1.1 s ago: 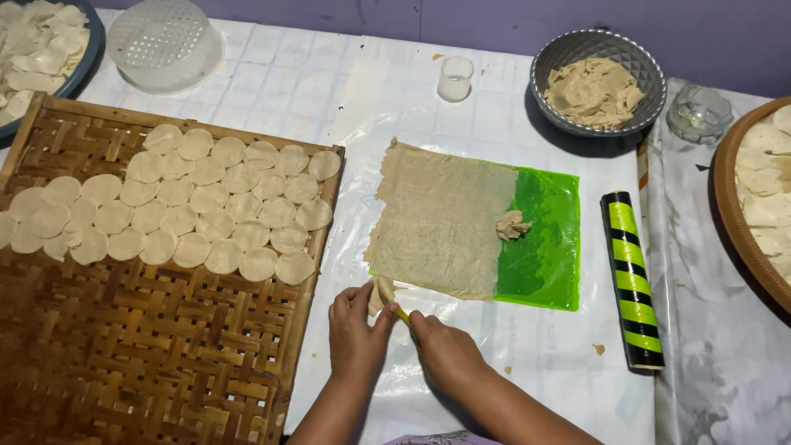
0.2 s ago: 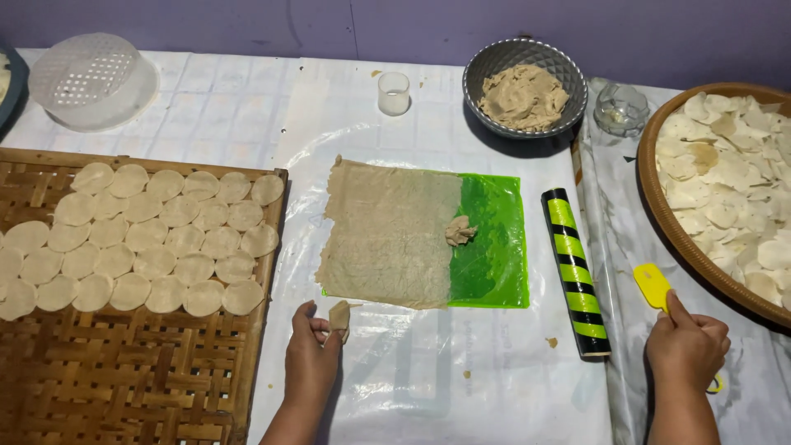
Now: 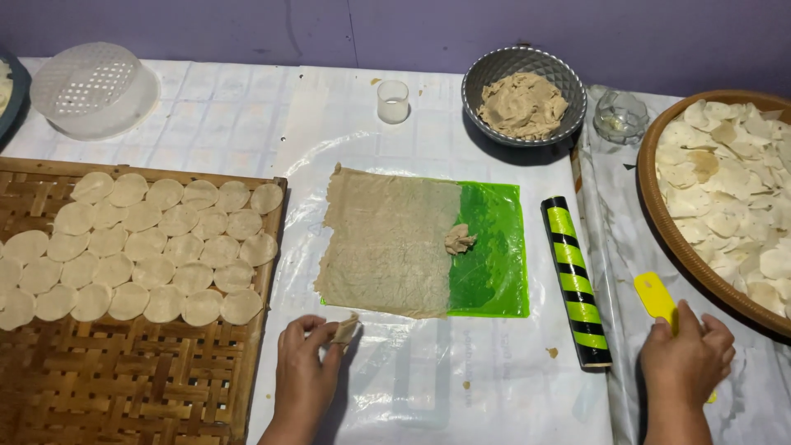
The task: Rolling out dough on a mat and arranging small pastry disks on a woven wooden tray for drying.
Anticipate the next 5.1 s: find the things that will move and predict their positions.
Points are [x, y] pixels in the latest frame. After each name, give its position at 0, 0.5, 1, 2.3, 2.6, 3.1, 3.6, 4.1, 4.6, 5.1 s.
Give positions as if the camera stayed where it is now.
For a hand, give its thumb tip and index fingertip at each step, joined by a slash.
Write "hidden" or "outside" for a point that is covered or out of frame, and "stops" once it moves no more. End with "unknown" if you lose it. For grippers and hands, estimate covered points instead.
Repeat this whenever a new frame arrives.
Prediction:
green and black striped rolling pin: [575, 283] [563, 266] [494, 245] [470, 241] [466, 245] [460, 267] [461, 284] [460, 312] [461, 253] [463, 216]
small scrap of dough: [345, 331] [473, 238] hidden hidden hidden hidden hidden hidden hidden hidden
left hand: [339, 342]/[337, 324] [464, 243]/[466, 229] [420, 223]/[418, 189] [425, 216]/[418, 183] [431, 193]/[413, 162] [423, 240]/[415, 207] [420, 244]/[411, 207] [423, 314]/[417, 276] [407, 255]/[420, 228] [430, 185]/[417, 162]
right hand: [653, 322]/[668, 306] [549, 293]/[586, 262] [532, 275]/[537, 236] [480, 221]/[489, 192] [500, 194]/[510, 173] [490, 242]/[493, 217] [489, 245]/[495, 220] [485, 321]/[494, 278] [497, 275]/[498, 240] [488, 185]/[505, 167]

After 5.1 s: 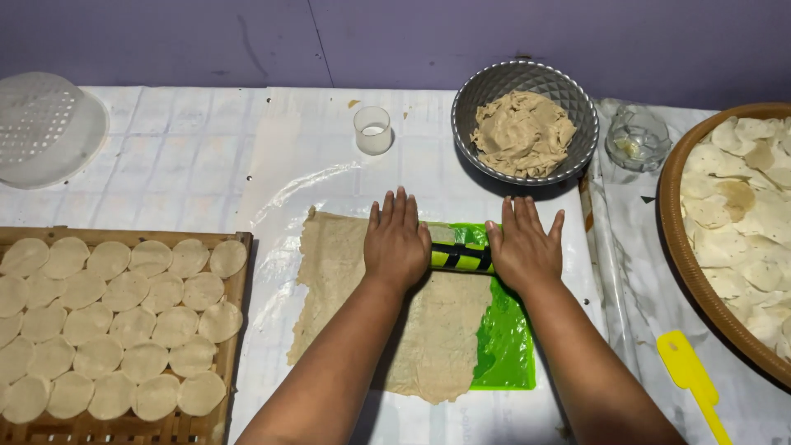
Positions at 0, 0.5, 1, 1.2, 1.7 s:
green and black striped rolling pin: [462, 257] [470, 244] [461, 209] [461, 231] [453, 230]
left hand: [422, 226]/[407, 197] [430, 243]/[417, 202] [431, 227]/[424, 194] [428, 247]/[420, 209] [421, 195]/[407, 172]
right hand: [491, 224]/[510, 199] [481, 252]/[508, 219] [491, 234]/[494, 198] [491, 256]/[495, 220] [466, 207]/[486, 184]

